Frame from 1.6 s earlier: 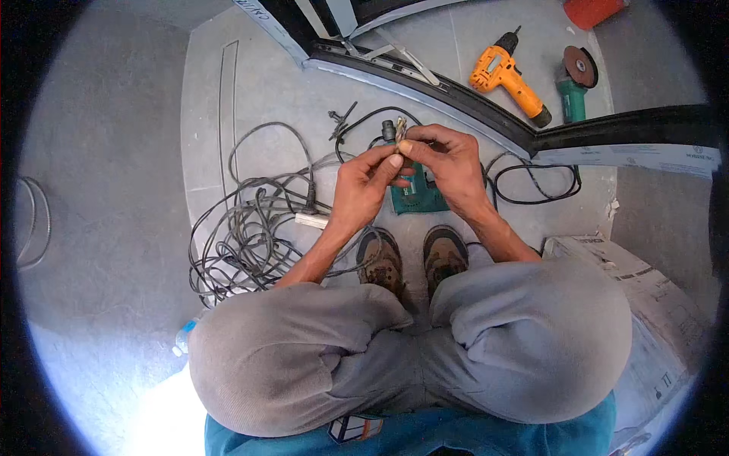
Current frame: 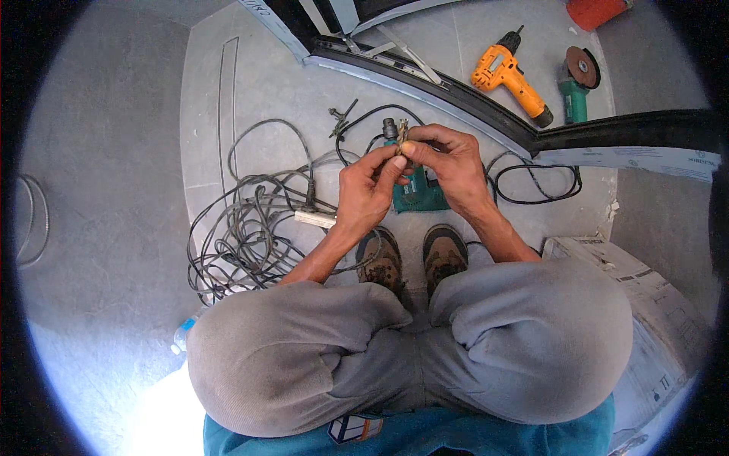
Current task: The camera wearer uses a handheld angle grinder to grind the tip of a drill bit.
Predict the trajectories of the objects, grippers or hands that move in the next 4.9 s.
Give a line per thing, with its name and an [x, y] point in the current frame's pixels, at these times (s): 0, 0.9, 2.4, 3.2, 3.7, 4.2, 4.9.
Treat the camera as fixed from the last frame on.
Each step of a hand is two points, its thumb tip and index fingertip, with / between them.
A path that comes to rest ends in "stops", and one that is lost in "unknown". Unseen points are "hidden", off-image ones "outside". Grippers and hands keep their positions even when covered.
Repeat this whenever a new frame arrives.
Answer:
green and grey angle grinder: [575, 89] [575, 89] [473, 171] [446, 117] [445, 114] [416, 131] [323, 81]
gold twist drill bit: [402, 137] [329, 95] [401, 161] hidden hidden hidden [331, 154]
thin dark drill bit: [399, 136] hidden [332, 108] stops
left hand: [400, 158]/[404, 150] [322, 106]/[320, 101] [432, 188]/[426, 164] [401, 177]/[426, 191] [417, 210]/[428, 202] [449, 225]/[439, 216] [339, 167]/[342, 150]
right hand: [407, 148]/[404, 140] [598, 150]/[591, 134] [466, 190]/[475, 170] [456, 87]/[429, 88] [451, 95]/[437, 96] [478, 98]/[424, 89] [439, 128]/[443, 41]

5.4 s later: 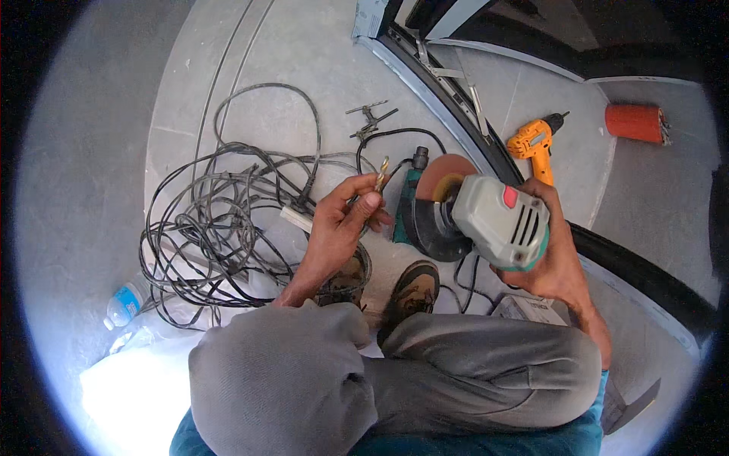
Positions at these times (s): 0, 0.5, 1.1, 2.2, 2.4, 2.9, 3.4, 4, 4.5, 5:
green and grey angle grinder: [487, 220] [479, 229] [471, 238] [470, 238] [469, 239] [470, 233] [430, 217] [495, 245] [495, 265] [496, 277]
gold twist drill bit: [379, 180] [395, 196] [396, 202] [399, 200] [401, 202] [374, 185] [350, 171] [450, 169] [472, 198] [475, 218]
left hand: [376, 194]/[384, 181] [390, 208]/[393, 197] [389, 212]/[391, 198] [386, 213]/[392, 199] [390, 213]/[395, 200] [390, 219]/[397, 203] [349, 179]/[347, 171] [445, 175]/[446, 167] [466, 203]/[466, 194] [467, 216]/[472, 210]
right hand: [500, 267]/[523, 185] [498, 275]/[515, 200] [493, 287]/[510, 210] [491, 279]/[509, 209] [489, 277]/[509, 209] [491, 280]/[509, 205] [454, 273]/[474, 195] [482, 285]/[527, 249] [484, 302]/[527, 271] [484, 311]/[527, 282]

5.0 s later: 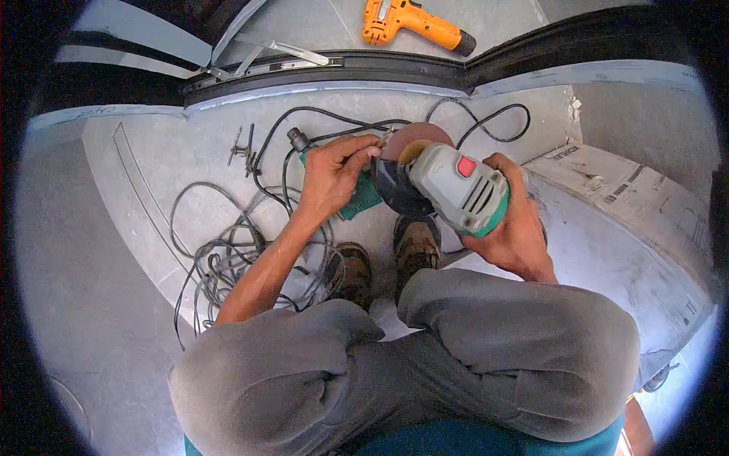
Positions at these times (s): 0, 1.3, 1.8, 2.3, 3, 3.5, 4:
gold twist drill bit: [382, 142] [376, 146] [371, 154] [366, 148] [358, 140] [358, 140] [371, 148]
left hand: [371, 150]/[374, 138] [365, 157]/[368, 145] [364, 156]/[369, 144] [356, 167]/[374, 151] [354, 154]/[359, 146] [352, 149]/[360, 141] [364, 160]/[368, 155]

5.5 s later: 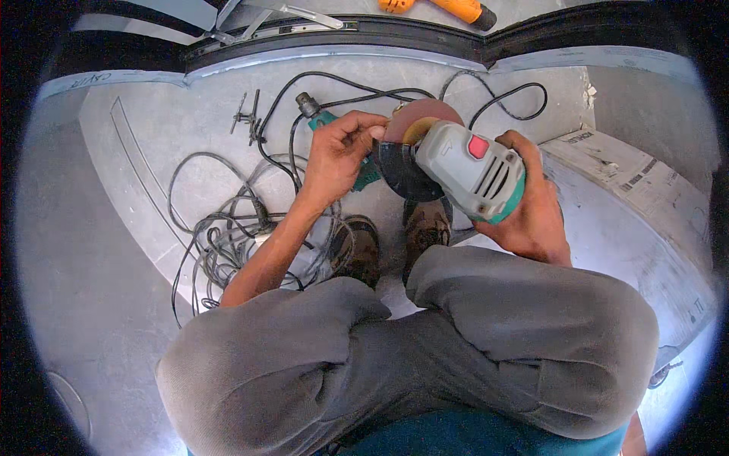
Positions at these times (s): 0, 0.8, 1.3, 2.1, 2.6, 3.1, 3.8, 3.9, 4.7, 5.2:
left hand: [381, 129]/[385, 121] [375, 141]/[387, 131] [384, 130]/[388, 123] [375, 140]/[389, 129] [379, 144]/[390, 135] [383, 136]/[387, 127] [384, 137]/[388, 127] [384, 138]/[389, 127] [378, 134]/[380, 123] [380, 141]/[385, 128]

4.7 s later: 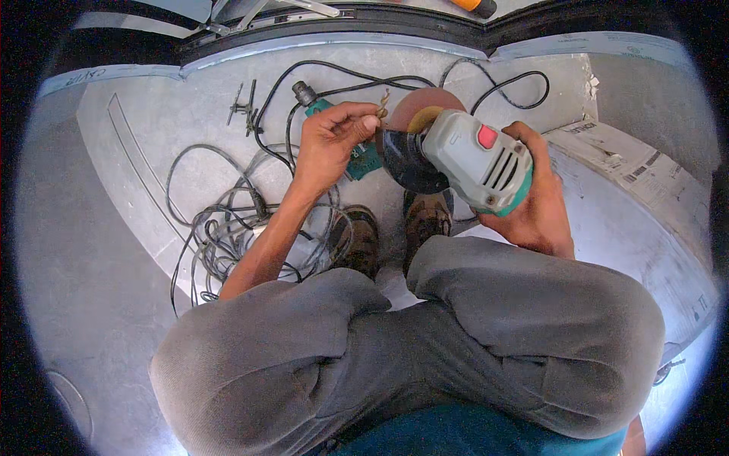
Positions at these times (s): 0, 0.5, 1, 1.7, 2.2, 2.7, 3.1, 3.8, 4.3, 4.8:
left hand: [375, 122]/[377, 111] [378, 129]/[383, 116] [366, 133]/[384, 118] [375, 125]/[379, 113] [377, 129]/[382, 117] [373, 139]/[385, 126] [363, 114]/[373, 109] [375, 124]/[382, 115] [374, 125]/[383, 115] [377, 133]/[386, 121]

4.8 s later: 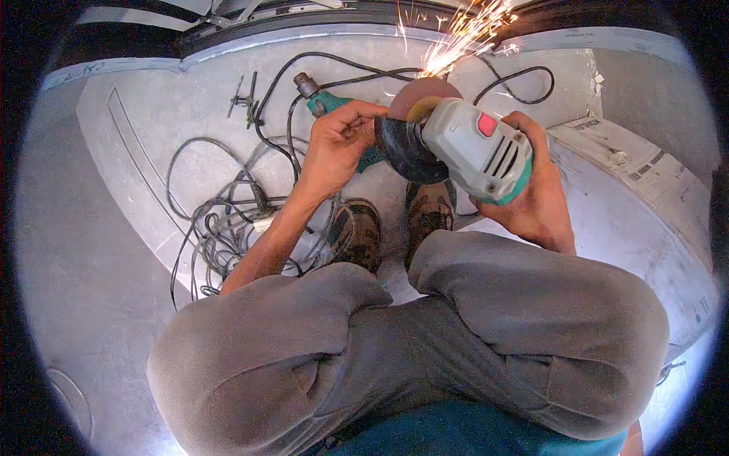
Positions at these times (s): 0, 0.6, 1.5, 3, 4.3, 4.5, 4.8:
gold twist drill bit: [389, 102] [393, 104] hidden [371, 97] [383, 103] stops
left hand: [379, 125]/[389, 113] [378, 116]/[387, 108] [380, 129]/[393, 118] [364, 107]/[373, 101] [375, 118]/[381, 114] stops

